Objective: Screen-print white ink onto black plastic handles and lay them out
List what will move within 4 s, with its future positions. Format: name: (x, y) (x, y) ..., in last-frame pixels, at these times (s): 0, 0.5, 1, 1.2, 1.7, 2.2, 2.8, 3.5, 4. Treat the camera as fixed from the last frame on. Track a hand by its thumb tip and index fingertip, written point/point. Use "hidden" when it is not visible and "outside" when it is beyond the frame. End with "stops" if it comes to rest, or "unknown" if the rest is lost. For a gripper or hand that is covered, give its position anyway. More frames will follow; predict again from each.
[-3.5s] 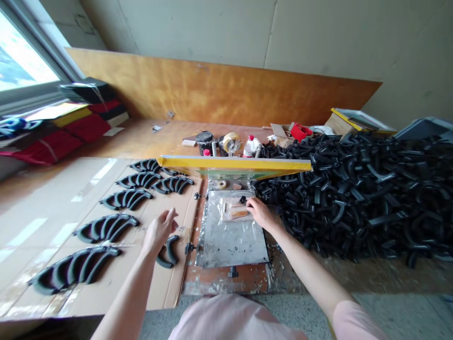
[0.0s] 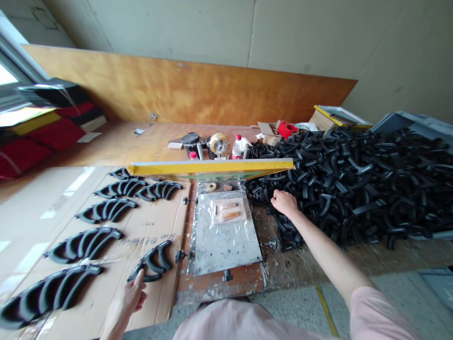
screen printing frame with green mesh: (216, 170) (216, 170) (220, 225) (221, 229) (219, 229) (218, 229) (221, 169) (217, 170) (217, 170)
small squeegee: hidden hidden (218, 178) (218, 181) (223, 205) (216, 192) hidden hidden hidden
curved black plastic handle: (273, 196) (223, 210) hidden hidden hidden hidden (224, 209) (135, 291) (131, 283)
curved black plastic handle: hidden hidden hidden hidden hidden hidden hidden (280, 201) (226, 210)
right hand: (273, 200)/(274, 199) (231, 212)/(225, 210) unknown

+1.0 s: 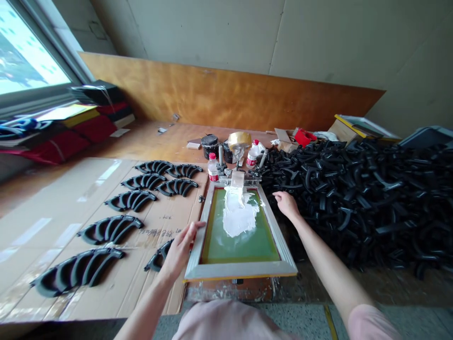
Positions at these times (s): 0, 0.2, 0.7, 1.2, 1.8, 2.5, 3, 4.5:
screen printing frame with green mesh: (239, 227) (237, 230) (235, 230) (236, 230) (250, 173) (247, 174) (247, 174) (236, 231)
small squeegee: (238, 180) (237, 184) (241, 207) (235, 193) hidden hidden hidden (236, 209)
curved black plastic handle: hidden hidden hidden hidden (240, 211) (153, 279) (151, 271) (151, 271)
curved black plastic handle: hidden hidden hidden hidden hidden (294, 209) (240, 213) hidden
left hand: (197, 226)/(204, 223) (207, 237)/(205, 226) (206, 237)/(204, 226) (206, 235)/(204, 224) (195, 184)/(204, 181) (155, 278)/(160, 286) (179, 215)/(181, 221) (205, 238)/(205, 230)

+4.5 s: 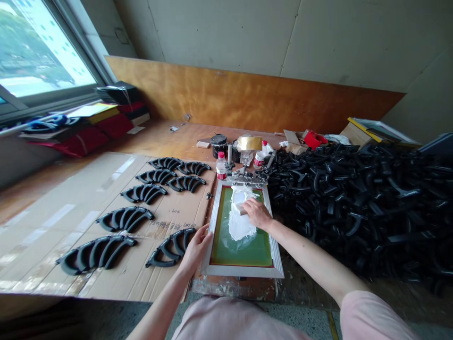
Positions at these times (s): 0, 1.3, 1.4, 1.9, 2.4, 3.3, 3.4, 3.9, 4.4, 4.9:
screen printing frame with green mesh: (242, 228) (254, 171) (254, 171) (254, 171) (254, 171) (254, 171) (254, 171) (254, 171) (254, 171) (260, 172)
small squeegee: (243, 207) hidden hidden hidden hidden (237, 163) (237, 163) (237, 163) (237, 163) (240, 172)
curved black plastic handle: (187, 237) (187, 237) (187, 237) (187, 237) (187, 237) (189, 223) (193, 215) (195, 200) (190, 203) (190, 203)
curved black plastic handle: (177, 245) (177, 245) (177, 245) (177, 245) (177, 245) (179, 224) (183, 214) (186, 198) (182, 202) (182, 202)
curved black plastic handle: (168, 251) (168, 251) (168, 251) (168, 251) (168, 251) (167, 225) (173, 213) (178, 197) (176, 201) (176, 201)
curved black plastic handle: (159, 260) (159, 260) (159, 260) (159, 260) (159, 260) (158, 229) (164, 215) (171, 198) (170, 202) (170, 202)
curved black plastic handle: hidden (209, 243) (184, 253) (152, 268) (148, 266) (151, 238) (157, 222) (164, 202) stops
curved black plastic handle: hidden hidden hidden (315, 215) (243, 210) stops
left hand: (212, 233)/(212, 225) (211, 241)/(214, 248) (188, 252)/(194, 257) (153, 264)/(162, 273) (167, 262)/(161, 258) (177, 235)/(178, 232) (180, 224)/(181, 221) (181, 206)/(182, 204) (177, 206)/(179, 200) (199, 170)/(212, 178)
right hand: (250, 208)/(245, 210) (243, 244)/(241, 237) (273, 230)/(269, 227) (310, 220)/(309, 216) (250, 212)/(245, 212) (184, 238)/(185, 231) (186, 228)/(187, 222) (185, 211)/(187, 206) (192, 215)/(190, 209) (235, 222)/(233, 207)

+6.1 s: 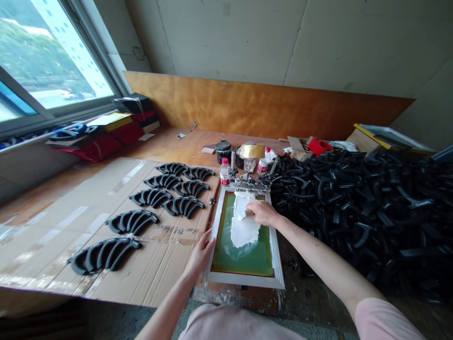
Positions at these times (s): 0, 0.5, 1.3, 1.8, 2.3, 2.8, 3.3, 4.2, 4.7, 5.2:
screen printing frame with green mesh: (244, 236) (246, 234) (259, 180) (259, 180) (259, 180) (259, 180) (259, 180) (259, 180) (259, 178) (248, 223)
small squeegee: (250, 211) (247, 188) hidden hidden hidden hidden hidden hidden hidden (247, 184)
curved black plastic handle: hidden hidden (240, 219) (249, 237) (246, 238) (246, 234) (190, 247) (184, 259) stops
curved black plastic handle: hidden hidden hidden hidden hidden hidden (303, 230) (249, 219) (241, 213) hidden
left hand: (214, 238)/(214, 231) (211, 230)/(211, 223) (238, 232)/(242, 237) (251, 247)/(247, 255) (247, 247)/(246, 254) (246, 244)/(244, 252) (192, 243)/(189, 257) (188, 222)/(190, 231) (202, 172)/(207, 184) (205, 211)/(214, 213)
right hand: (251, 216)/(248, 218) (247, 193)/(245, 181) (250, 233)/(247, 228) (248, 265)/(250, 254) (245, 267)/(245, 256) (244, 266)/(243, 254) (302, 233)/(298, 230) (253, 223)/(249, 220) (240, 222)/(238, 211) unknown

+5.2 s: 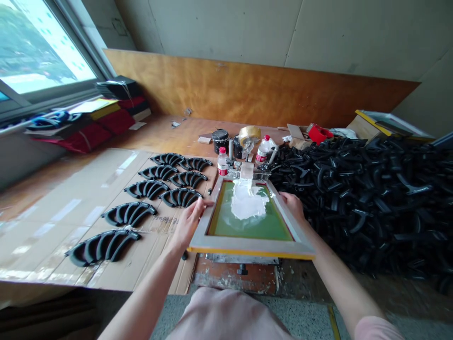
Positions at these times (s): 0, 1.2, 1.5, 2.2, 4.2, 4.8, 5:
screen printing frame with green mesh: (248, 212) (244, 224) (256, 192) (243, 164) (250, 207) (242, 224) (242, 225)
small squeegee: (246, 173) (243, 180) (244, 171) (244, 171) (244, 171) (240, 188) (248, 202)
left hand: (204, 202)/(213, 204) (213, 219)/(212, 211) (201, 181)/(212, 183) (179, 245)/(183, 259) (199, 194)/(211, 198) (213, 227)/(212, 218) (213, 227)/(212, 219)

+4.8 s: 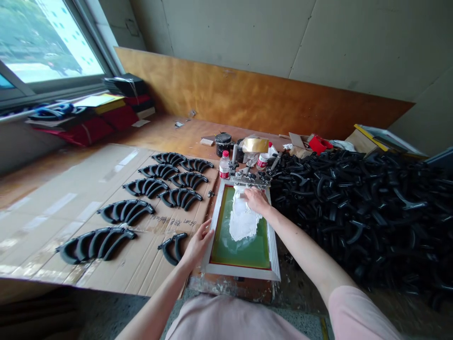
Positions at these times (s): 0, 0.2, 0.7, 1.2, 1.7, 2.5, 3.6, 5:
screen printing frame with green mesh: (241, 230) (242, 230) (241, 230) (265, 174) (269, 174) (269, 174) (252, 220) (246, 227)
small squeegee: (243, 193) (251, 207) (246, 193) hidden hidden hidden (251, 178) (249, 183)
curved black plastic handle: hidden hidden hidden (246, 211) (206, 241) (166, 255) stops
left hand: (213, 230)/(212, 221) (213, 231)/(212, 222) (213, 229)/(212, 220) (209, 170)/(219, 171) (199, 243)/(204, 254) (162, 251)/(159, 263) (203, 208)/(212, 209) (212, 225)/(212, 218)
right hand: (246, 201)/(246, 200) (250, 210)/(249, 212) (245, 201)/(243, 194) (263, 204)/(263, 202) (245, 241)/(244, 236) (283, 220)/(279, 209) unknown

